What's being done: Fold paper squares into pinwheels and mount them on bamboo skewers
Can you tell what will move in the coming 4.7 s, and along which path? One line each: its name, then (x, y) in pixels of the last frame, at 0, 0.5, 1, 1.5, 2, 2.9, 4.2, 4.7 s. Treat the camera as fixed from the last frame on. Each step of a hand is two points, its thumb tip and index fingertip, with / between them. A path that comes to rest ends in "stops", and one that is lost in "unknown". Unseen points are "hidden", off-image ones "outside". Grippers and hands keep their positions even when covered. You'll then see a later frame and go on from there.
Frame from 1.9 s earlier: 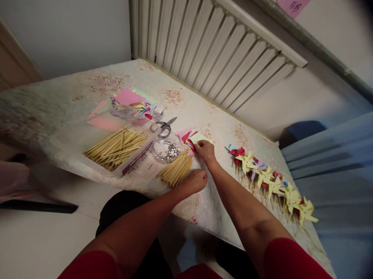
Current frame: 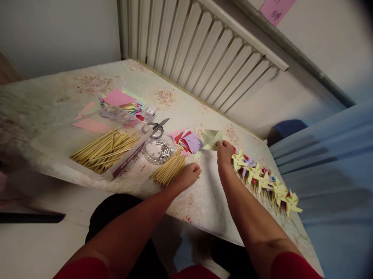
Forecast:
pale green paper square: (212, 139) (209, 160) (203, 165) (206, 167) (205, 168) (205, 168) (208, 172) (214, 171)
left hand: (200, 170)/(201, 172) (202, 162)/(205, 158) (206, 167)/(207, 160) (206, 167)/(209, 161) (207, 169)/(209, 162) (206, 168)/(206, 163) (204, 173)/(204, 170) (203, 171)/(205, 160)
right hand: (220, 142)/(216, 144) (216, 162)/(215, 162) (210, 166)/(209, 166) (208, 169)/(207, 166) (207, 169)/(206, 167) (207, 170)/(205, 169) (207, 172)/(208, 169) (215, 172)/(217, 168)

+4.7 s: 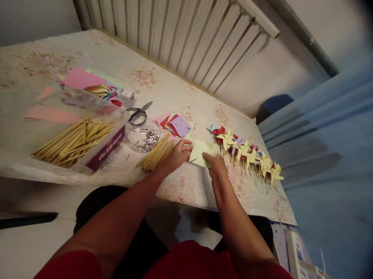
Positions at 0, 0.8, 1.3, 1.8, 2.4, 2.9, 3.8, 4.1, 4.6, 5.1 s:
left hand: (191, 154)/(192, 143) (196, 158)/(195, 158) (195, 153)/(192, 154) (194, 153)/(192, 154) (194, 154)/(191, 155) (194, 153)/(190, 155) (193, 153)/(191, 156) (193, 155)/(192, 157) (191, 163)/(192, 163) (194, 155)/(189, 143)
right hand: (203, 153)/(205, 149) (204, 153)/(206, 149) (200, 155)/(201, 152) (197, 157)/(198, 154) (196, 157)/(197, 155) (195, 157)/(196, 156) (193, 157)/(194, 156) (194, 157)/(195, 157) (196, 160)/(197, 158) (200, 156)/(200, 154)

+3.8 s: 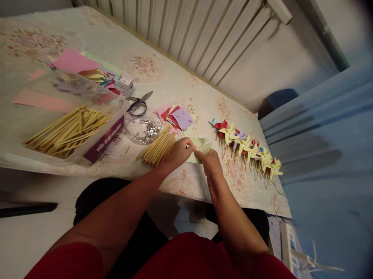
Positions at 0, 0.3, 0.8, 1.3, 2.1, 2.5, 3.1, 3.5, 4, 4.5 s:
left hand: (195, 147)/(193, 149) (195, 148)/(194, 151) (193, 156)/(194, 156) (196, 148)/(191, 137) (196, 150)/(197, 149) (197, 150)/(198, 148) (197, 150)/(200, 145) (197, 151)/(201, 145) (197, 152)/(201, 145) (197, 153)/(201, 148)
right hand: (195, 150)/(196, 149) (196, 151)/(196, 151) (198, 153)/(199, 151) (202, 150)/(202, 148) (196, 151)/(196, 149) (198, 151)/(197, 150) (201, 155)/(201, 151) (204, 156)/(209, 153) (202, 160)/(198, 157) (202, 156)/(200, 159)

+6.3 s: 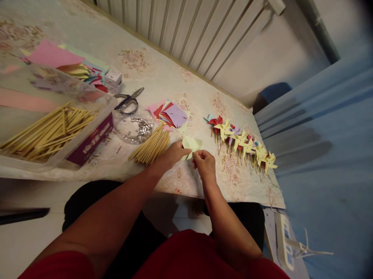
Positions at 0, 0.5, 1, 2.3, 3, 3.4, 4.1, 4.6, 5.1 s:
pale green paper square: (191, 146) (193, 148) (197, 161) (194, 150) (192, 149) stops
left hand: (191, 152)/(196, 148) (194, 152)/(198, 147) (193, 164)/(200, 162) unknown
right hand: (194, 153)/(194, 157) (211, 147)/(213, 146) (200, 158)/(200, 158) (195, 149)/(194, 148) (193, 149)/(192, 146) (194, 150)/(194, 147) (198, 155)/(200, 150) (194, 160)/(191, 156) (194, 154)/(193, 161)

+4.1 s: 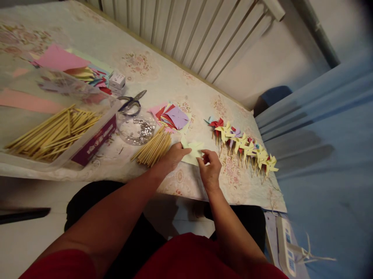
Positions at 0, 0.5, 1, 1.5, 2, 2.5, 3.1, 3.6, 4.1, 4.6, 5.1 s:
pale green paper square: (192, 151) (193, 151) (192, 150) (192, 150) (192, 150) (192, 150) (192, 151) (198, 154) (197, 155) (196, 162) (195, 159)
left hand: (194, 150)/(195, 145) (194, 152)/(196, 148) (195, 153)/(197, 150) (194, 154)/(196, 152) (194, 153)/(196, 151) (196, 153)/(195, 151) (194, 154)/(196, 151) (197, 155)/(199, 151) (195, 156)/(198, 152) (194, 163)/(195, 161) (196, 156)/(195, 156)
right hand: (199, 157)/(201, 152) (195, 161)/(192, 158) (195, 156)/(195, 163) (195, 155)/(196, 159) (197, 155)/(197, 160) (196, 156)/(196, 160) (195, 155)/(195, 160) (208, 151)/(202, 153) (207, 151)/(201, 152) (199, 161)/(198, 160) (199, 158)/(199, 160)

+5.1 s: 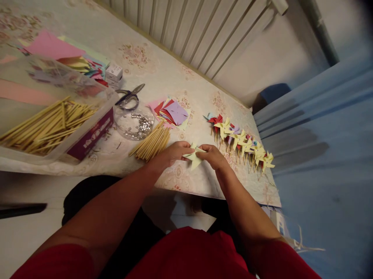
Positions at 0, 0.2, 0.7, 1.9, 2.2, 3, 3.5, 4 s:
pale green paper square: (194, 155) (196, 151) (191, 151) (192, 149) (191, 148) (190, 146) stops
left hand: (195, 151)/(194, 151) (195, 144)/(194, 147) (196, 150)/(196, 146) (192, 147)/(192, 144) (192, 148)/(192, 146) (194, 150)/(188, 152) (192, 150)/(193, 149) (194, 150)/(193, 150)

